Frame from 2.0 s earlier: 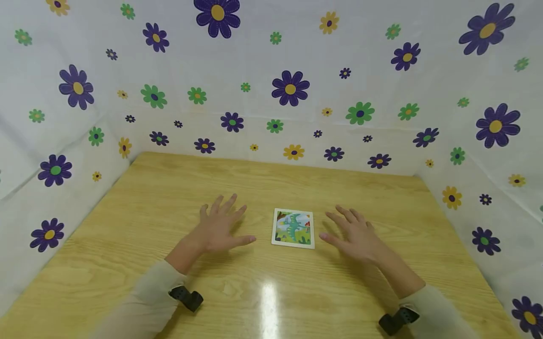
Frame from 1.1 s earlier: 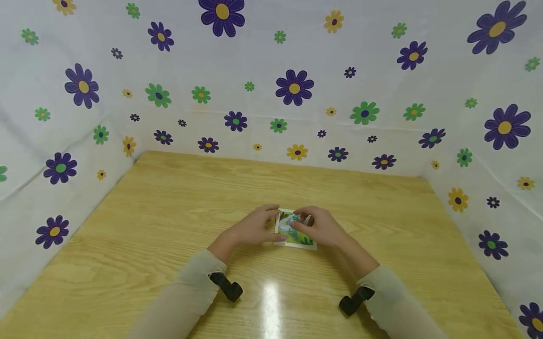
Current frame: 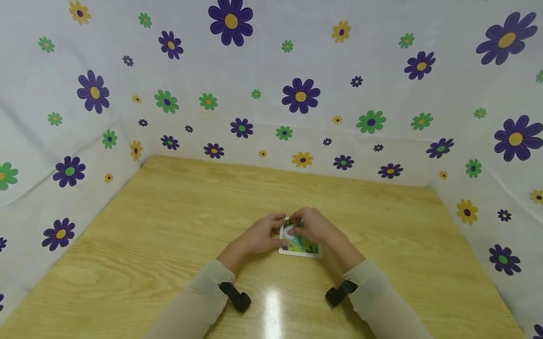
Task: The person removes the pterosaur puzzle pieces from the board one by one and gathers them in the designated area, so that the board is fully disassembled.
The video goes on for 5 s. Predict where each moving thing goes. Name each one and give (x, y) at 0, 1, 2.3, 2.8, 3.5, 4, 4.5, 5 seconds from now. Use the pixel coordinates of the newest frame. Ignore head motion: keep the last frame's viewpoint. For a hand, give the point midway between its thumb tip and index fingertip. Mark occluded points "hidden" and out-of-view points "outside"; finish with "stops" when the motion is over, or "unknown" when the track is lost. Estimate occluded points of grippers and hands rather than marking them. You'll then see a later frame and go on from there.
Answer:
puzzle corner piece with brown tree and sky: (289, 224) (290, 223) (326, 224) (330, 225) hidden hidden hidden hidden
right hand: (290, 225) (290, 223) (325, 217) (328, 221) (312, 218) (300, 220) stops

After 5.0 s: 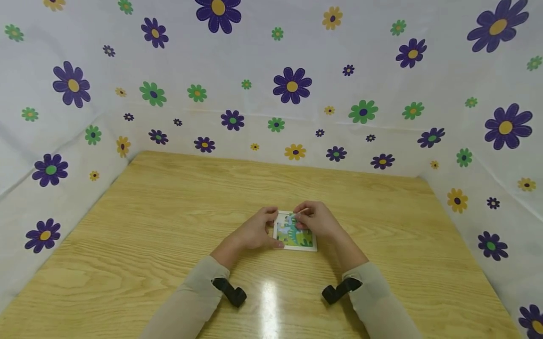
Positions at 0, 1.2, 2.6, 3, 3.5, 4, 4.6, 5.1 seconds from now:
puzzle edge piece with teal wing tip and sky: (299, 217) (339, 215) hidden hidden (340, 218) stops
pale blue sky corner puzzle piece: (306, 220) (306, 220) (306, 220) (306, 220) (305, 220) (306, 219) (313, 218) (331, 213)
right hand: (296, 212) (338, 212) (316, 216) (302, 220) (301, 222) (301, 220) (315, 214) (334, 210)

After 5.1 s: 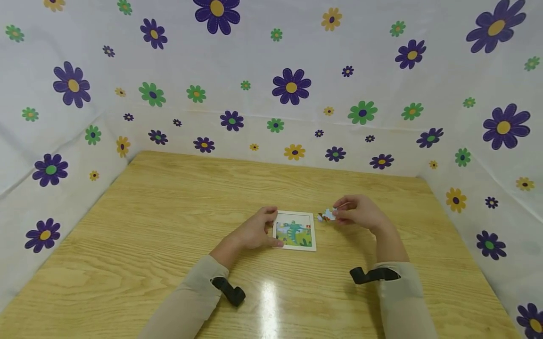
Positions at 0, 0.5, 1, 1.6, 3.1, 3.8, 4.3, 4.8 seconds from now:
pale blue sky corner puzzle piece: (330, 214) (354, 216) (356, 218) hidden (356, 220) stops
pale blue and white puzzle edge piece: (283, 229) (283, 229) (283, 229) (283, 229) (281, 227) (285, 225) (284, 225) (305, 226)
right hand: (333, 210) (353, 213) (356, 218) (337, 208) (284, 224) (285, 222) (284, 220) (302, 222)

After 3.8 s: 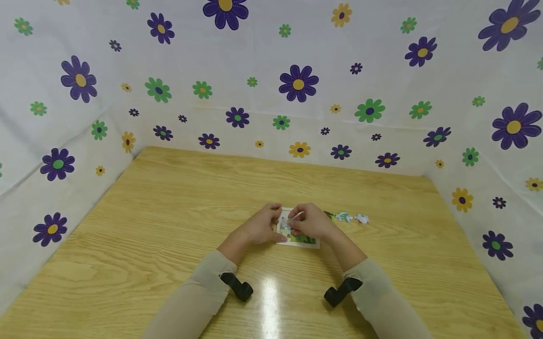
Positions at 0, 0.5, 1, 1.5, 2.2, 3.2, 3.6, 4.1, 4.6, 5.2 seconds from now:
pale blue and white puzzle edge piece: (290, 222) (289, 223) (310, 224) (325, 222) (325, 225) hidden hidden hidden hidden hidden
right hand: (291, 220) (290, 218) (307, 220) (325, 218) (325, 222) (309, 217) (297, 219) (297, 220) (299, 218) (302, 217)

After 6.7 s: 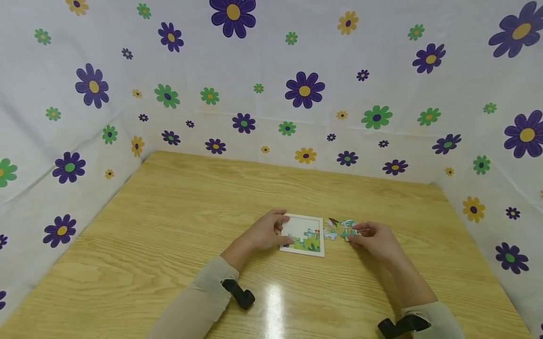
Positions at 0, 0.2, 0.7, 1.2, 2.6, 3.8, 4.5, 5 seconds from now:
puzzle edge piece with red and teal marks: (314, 234) (314, 234) (314, 234) (314, 234) (318, 233) (368, 236) stops
right hand: (348, 231) (348, 233) (349, 234) (324, 226) (320, 230) (366, 231) (371, 237) (354, 234)

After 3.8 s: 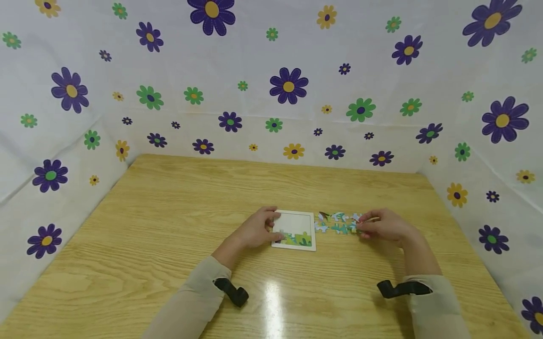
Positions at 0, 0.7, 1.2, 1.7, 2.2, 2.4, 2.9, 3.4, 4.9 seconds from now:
green and purple corner puzzle piece: (283, 240) (283, 240) (283, 240) (283, 240) (283, 240) (283, 240) (283, 237) (300, 238) (320, 238)
right hand: (355, 223) (360, 229) (343, 227) (316, 228) (289, 226) (284, 229) (285, 230) (303, 229) (316, 231)

